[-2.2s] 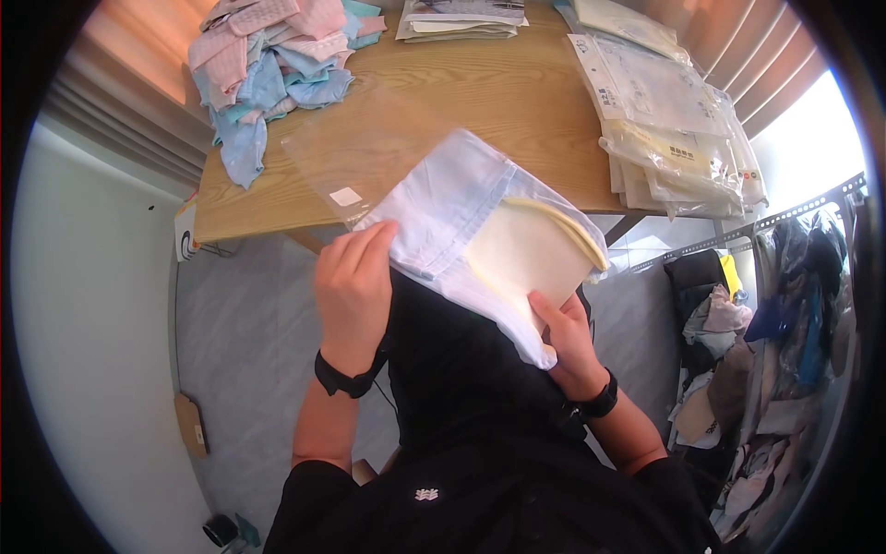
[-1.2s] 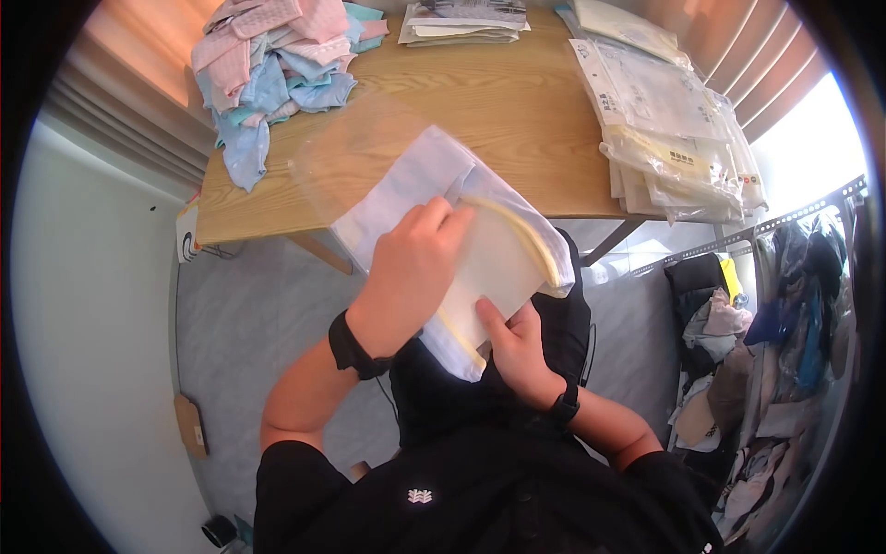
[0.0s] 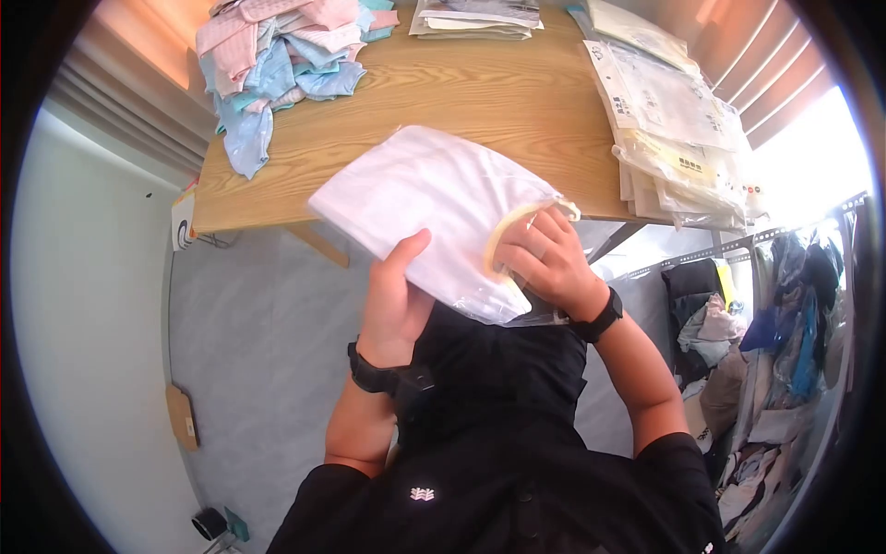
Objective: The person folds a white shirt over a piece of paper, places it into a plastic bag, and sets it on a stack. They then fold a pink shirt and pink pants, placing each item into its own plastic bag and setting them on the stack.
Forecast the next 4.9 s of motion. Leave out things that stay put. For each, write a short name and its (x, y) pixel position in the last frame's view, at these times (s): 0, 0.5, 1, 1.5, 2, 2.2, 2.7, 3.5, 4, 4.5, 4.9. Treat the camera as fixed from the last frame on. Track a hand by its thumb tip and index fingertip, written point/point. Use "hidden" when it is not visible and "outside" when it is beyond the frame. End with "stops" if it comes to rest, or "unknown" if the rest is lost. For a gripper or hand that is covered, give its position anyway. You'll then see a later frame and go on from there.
white shirt with yellow collar: (436, 219) (452, 203) (444, 205) (439, 196) (434, 195) (437, 195) (480, 236) (626, 124) (664, 62) (634, 36) (627, 26)
clear plastic bag: (440, 222) (454, 205) (447, 208) (443, 200) (443, 206) (445, 203) (483, 237) (626, 124) (664, 62) (636, 36) (629, 27)
left hand: (409, 222)/(425, 203) (501, 285)/(497, 265) (504, 300)/(497, 271) (481, 285)/(465, 259) (462, 283)/(457, 260) (465, 281)/(468, 268) (461, 291)/(471, 275) (551, 119)/(541, 88) (594, 58)/(582, 37) (505, 59)/(521, 63) (507, 59)/(521, 64)
right hand: (508, 262)/(504, 253) (530, 255)/(537, 233) (551, 242)/(537, 225) (540, 267)/(529, 242) (557, 266)/(569, 237) (551, 275)/(538, 253) (543, 287)/(533, 280) (724, 203)/(684, 154) (715, 53)/(721, 42) (661, 41)/(658, 45) (644, 38)/(647, 50)

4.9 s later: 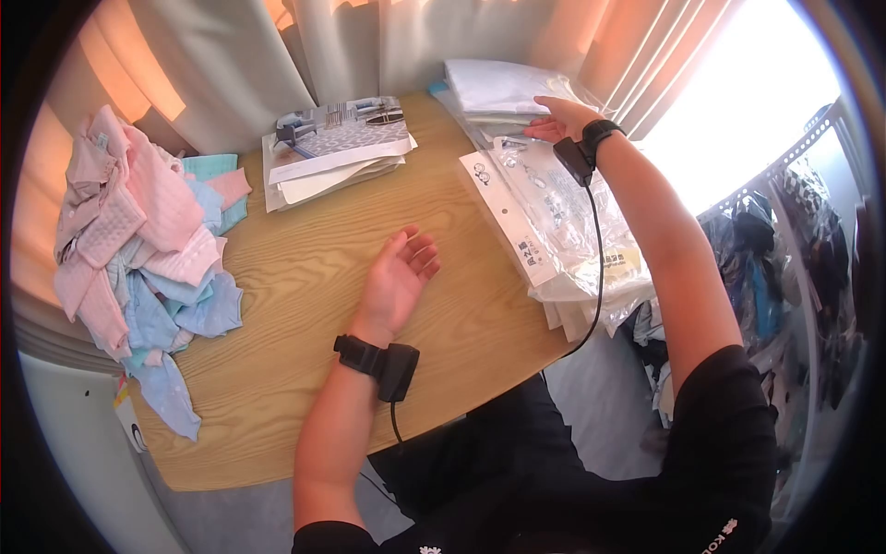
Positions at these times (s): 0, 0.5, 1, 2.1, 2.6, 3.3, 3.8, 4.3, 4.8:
left hand: (396, 236)/(412, 228) (401, 241)/(415, 232) (406, 243)/(418, 236) (414, 252)/(424, 241) (416, 249)/(427, 239) (418, 251)/(426, 241) (420, 249)/(426, 240) (409, 247)/(413, 235) (121, 210)/(112, 184)
right hand: (534, 108)/(536, 118) (534, 123)/(535, 118) (548, 110)/(544, 104) (546, 123)/(539, 99) (532, 104)/(542, 85) (553, 118)/(563, 88) (526, 127)/(525, 89) (480, 466)/(459, 447) (453, 391)/(446, 365)

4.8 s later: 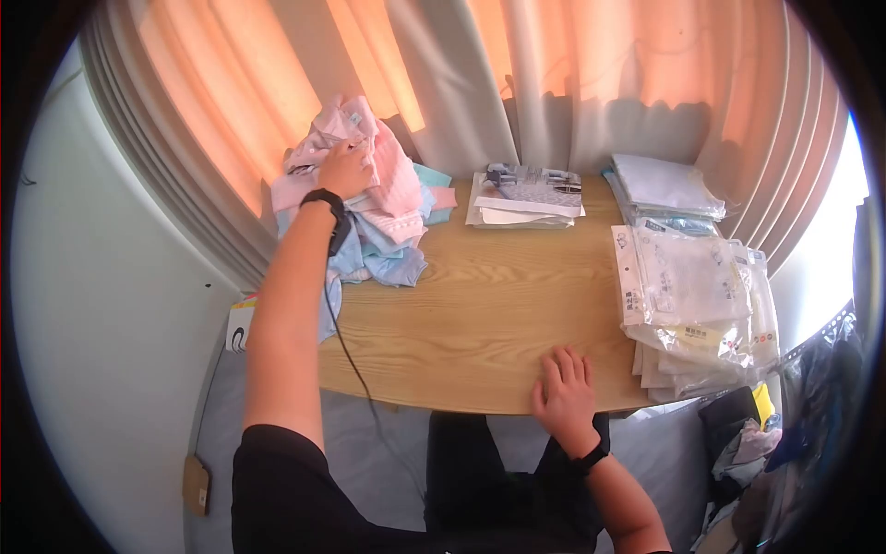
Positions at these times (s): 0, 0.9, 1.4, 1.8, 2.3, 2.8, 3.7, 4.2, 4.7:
pink leaf-print shirt: (339, 132) (514, 303) (525, 345) (524, 358) (517, 407) (524, 440) (538, 455) (520, 416) (496, 383)
pink leaf-print pants: hidden (554, 341) (563, 401) (531, 439) hidden hidden hidden hidden hidden
left hand: (367, 168)/(364, 150) (524, 360)/(523, 349) (528, 449)/(531, 437) (500, 402)/(506, 396) (505, 416)/(508, 392) (487, 421)/(529, 415) (488, 432)/(519, 419) (506, 446)/(531, 429) (422, 352)/(442, 333)
right hand: (542, 384)/(547, 361) (539, 393)/(566, 353) (538, 431)/(555, 406) (533, 458)/(530, 444) (485, 537)/(471, 529) (561, 442)/(546, 424) (623, 424)/(630, 403) (549, 441)/(548, 421) (647, 409)/(640, 388)

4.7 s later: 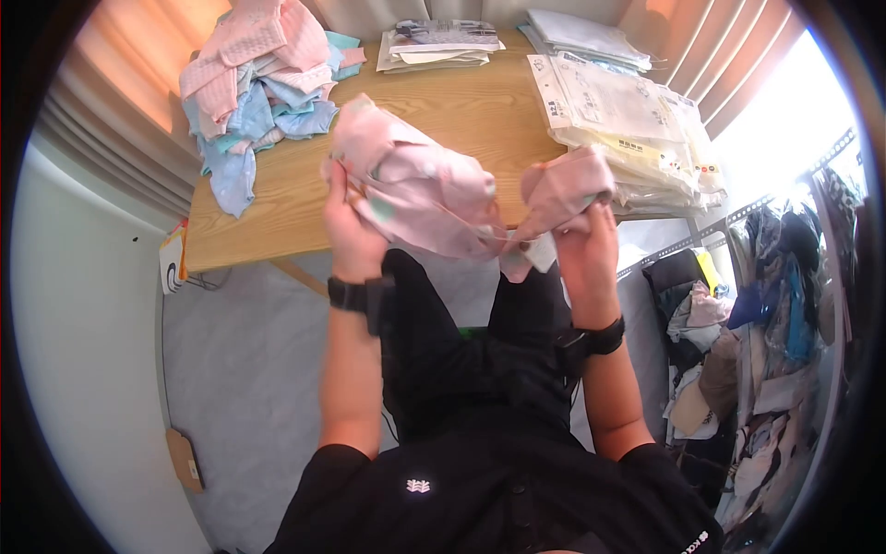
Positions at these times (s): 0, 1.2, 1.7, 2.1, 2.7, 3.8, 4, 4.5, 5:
pink leaf-print shirt: (422, 187) (393, 182) (397, 172) (442, 161) (462, 159) (451, 177) (451, 177) (420, 179) (413, 175)
left hand: (338, 164)/(358, 144) (273, 199)/(248, 185) (412, 183)/(401, 155) (347, 172)/(315, 148) (299, 214)/(290, 192) (411, 220)/(391, 189) (419, 185)/(396, 142) (354, 201)/(322, 162) (344, 216)/(319, 178)
right hand: (596, 198)/(583, 178) (427, 224)/(420, 207) (426, 210)/(428, 175) (490, 180)/(499, 150) (450, 206)/(446, 189) (502, 180)/(527, 138) (479, 185)/(481, 144) (493, 113)/(495, 98) (460, 191)/(450, 165)

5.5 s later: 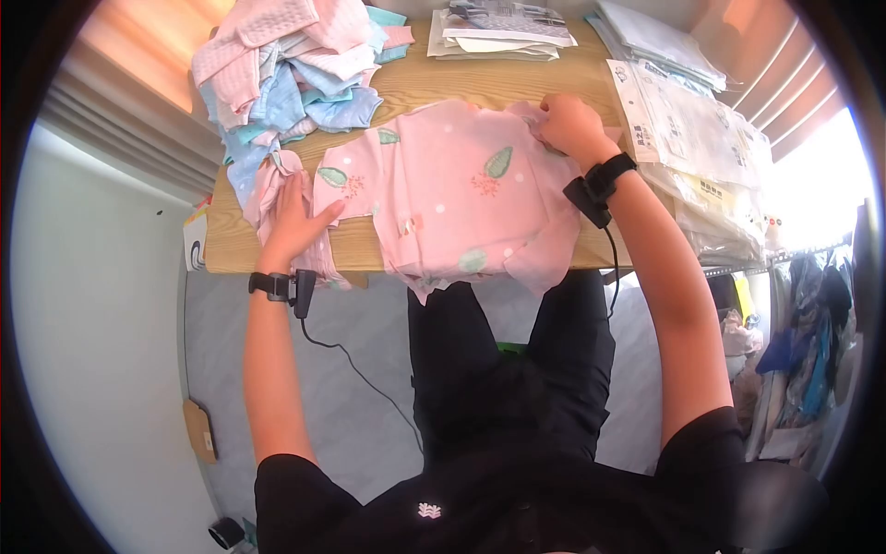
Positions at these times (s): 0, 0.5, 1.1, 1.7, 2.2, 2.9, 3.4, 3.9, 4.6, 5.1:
pink leaf-print shirt: (471, 194) (472, 188) (493, 191) (471, 196) (471, 196) (471, 196) (471, 196) (471, 196) (471, 196) (483, 195)
pink leaf-print pants: (284, 215) (288, 217) (283, 217) (283, 217) (283, 217) (283, 217) (278, 249) (243, 296) (288, 172) (288, 172)
printed magazine sheet: (507, 22) (507, 22) (507, 22) (493, 19) (514, 25) (475, 176) (474, 180) stops
left hand: (336, 205)/(300, 173) (310, 178)/(295, 159) (407, 144)/(404, 124) (344, 88)/(365, 93) (352, 95)/(367, 102) (469, 242)/(464, 184) (280, 248)/(260, 242) (132, 211)/(139, 202) (295, 216)/(290, 210) (351, 180)/(348, 160)
right hand: (543, 127)/(549, 111) (533, 227)/(532, 186) (587, 266)/(597, 266) (484, 23)/(486, 24) (537, 62)/(532, 56) (536, 178)/(537, 161) (523, 207)/(527, 175) (517, 206)/(520, 175) (514, 223)/(508, 197) (484, 249)/(477, 216)

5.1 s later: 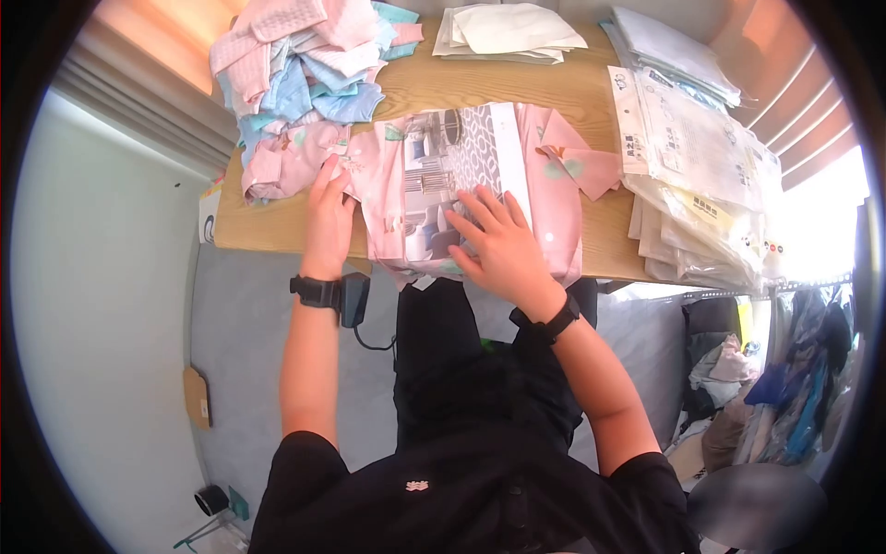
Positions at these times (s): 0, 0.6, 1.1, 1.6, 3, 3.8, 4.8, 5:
pink leaf-print shirt: (471, 194) (490, 190) (488, 198) (489, 200) (498, 196) (497, 192) (493, 196) (489, 192)
left hand: (340, 173)/(343, 154) (460, 228)/(463, 191) (413, 274)/(380, 258) (422, 287)/(409, 275) (459, 146)/(470, 145) (474, 153)/(463, 148) (454, 167)/(439, 132) (447, 163)/(432, 128)
right hand: (459, 247)/(454, 215) (463, 250)/(463, 208) (465, 237)/(476, 185) (469, 226)/(481, 173) (478, 208)/(489, 167) (491, 208)/(504, 176) (479, 211)/(484, 182) (524, 204)/(531, 174)

